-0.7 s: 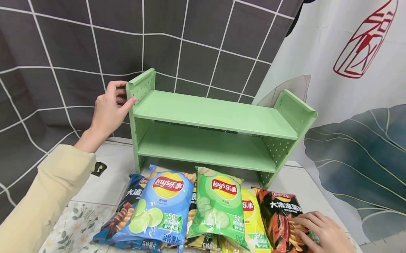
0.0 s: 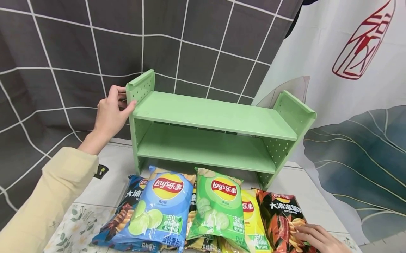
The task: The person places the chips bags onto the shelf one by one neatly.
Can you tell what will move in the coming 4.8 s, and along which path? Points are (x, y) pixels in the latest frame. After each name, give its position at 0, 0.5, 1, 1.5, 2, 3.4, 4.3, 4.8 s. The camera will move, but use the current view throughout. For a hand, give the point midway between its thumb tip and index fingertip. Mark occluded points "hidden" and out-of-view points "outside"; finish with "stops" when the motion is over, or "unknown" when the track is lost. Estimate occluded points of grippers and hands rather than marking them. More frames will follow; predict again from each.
black and red chips bag: (285, 224) (285, 224) (285, 224) (285, 223) (286, 221) (288, 218) (293, 218) (293, 216)
right hand: (298, 251) (293, 247) (291, 245) (289, 244) (290, 242) (299, 230) (307, 231) (308, 231)

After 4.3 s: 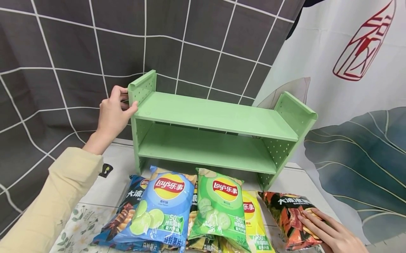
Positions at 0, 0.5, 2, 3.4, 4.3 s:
black and red chips bag: (294, 219) (294, 217) (290, 196) (286, 173) (264, 142)
right hand: (309, 231) (309, 231) (308, 218) (312, 190) (287, 152)

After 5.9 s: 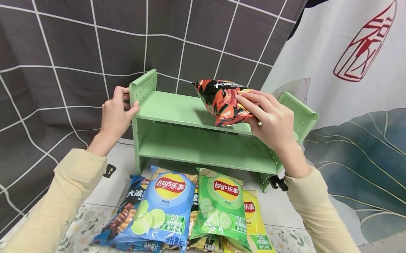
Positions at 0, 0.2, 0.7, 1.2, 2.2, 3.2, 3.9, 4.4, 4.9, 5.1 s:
black and red chips bag: (225, 101) (220, 99) (203, 93) (190, 95) (176, 100) (169, 99) stops
right hand: (247, 102) (241, 100) (223, 91) (203, 92) (185, 97) (175, 107) (170, 108) (170, 104) (168, 106) (168, 110)

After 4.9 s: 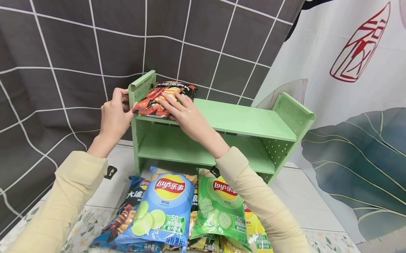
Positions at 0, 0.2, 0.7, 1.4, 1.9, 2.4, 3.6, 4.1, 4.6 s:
right hand: (168, 107) (167, 111) (169, 113) (179, 134) (190, 150) (198, 168) (211, 209) (215, 215) (215, 221)

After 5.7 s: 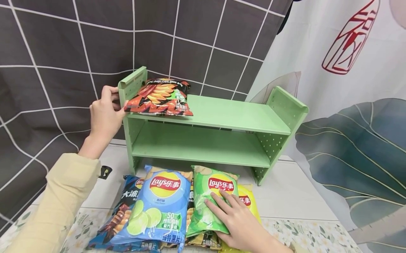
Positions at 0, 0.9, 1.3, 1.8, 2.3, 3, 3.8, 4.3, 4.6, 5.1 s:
green Lay's chips bag: (214, 204) (216, 200) (219, 196) (221, 196) (225, 195) (231, 194) (239, 184) (244, 163) (241, 150) (235, 133)
right hand: (211, 218) (218, 210) (220, 201) (225, 201) (233, 202) (242, 205) (264, 201) (266, 181) (259, 166) (247, 146)

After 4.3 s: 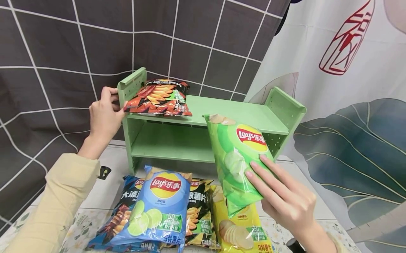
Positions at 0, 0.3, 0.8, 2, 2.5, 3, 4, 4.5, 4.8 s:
green Lay's chips bag: (242, 162) (239, 149) (234, 133) (223, 109) (221, 105) (218, 101) (216, 101) (212, 103) (210, 103)
right hand: (264, 179) (257, 164) (246, 145) (225, 114) (222, 106) (218, 102) (218, 108) (215, 112) (212, 114)

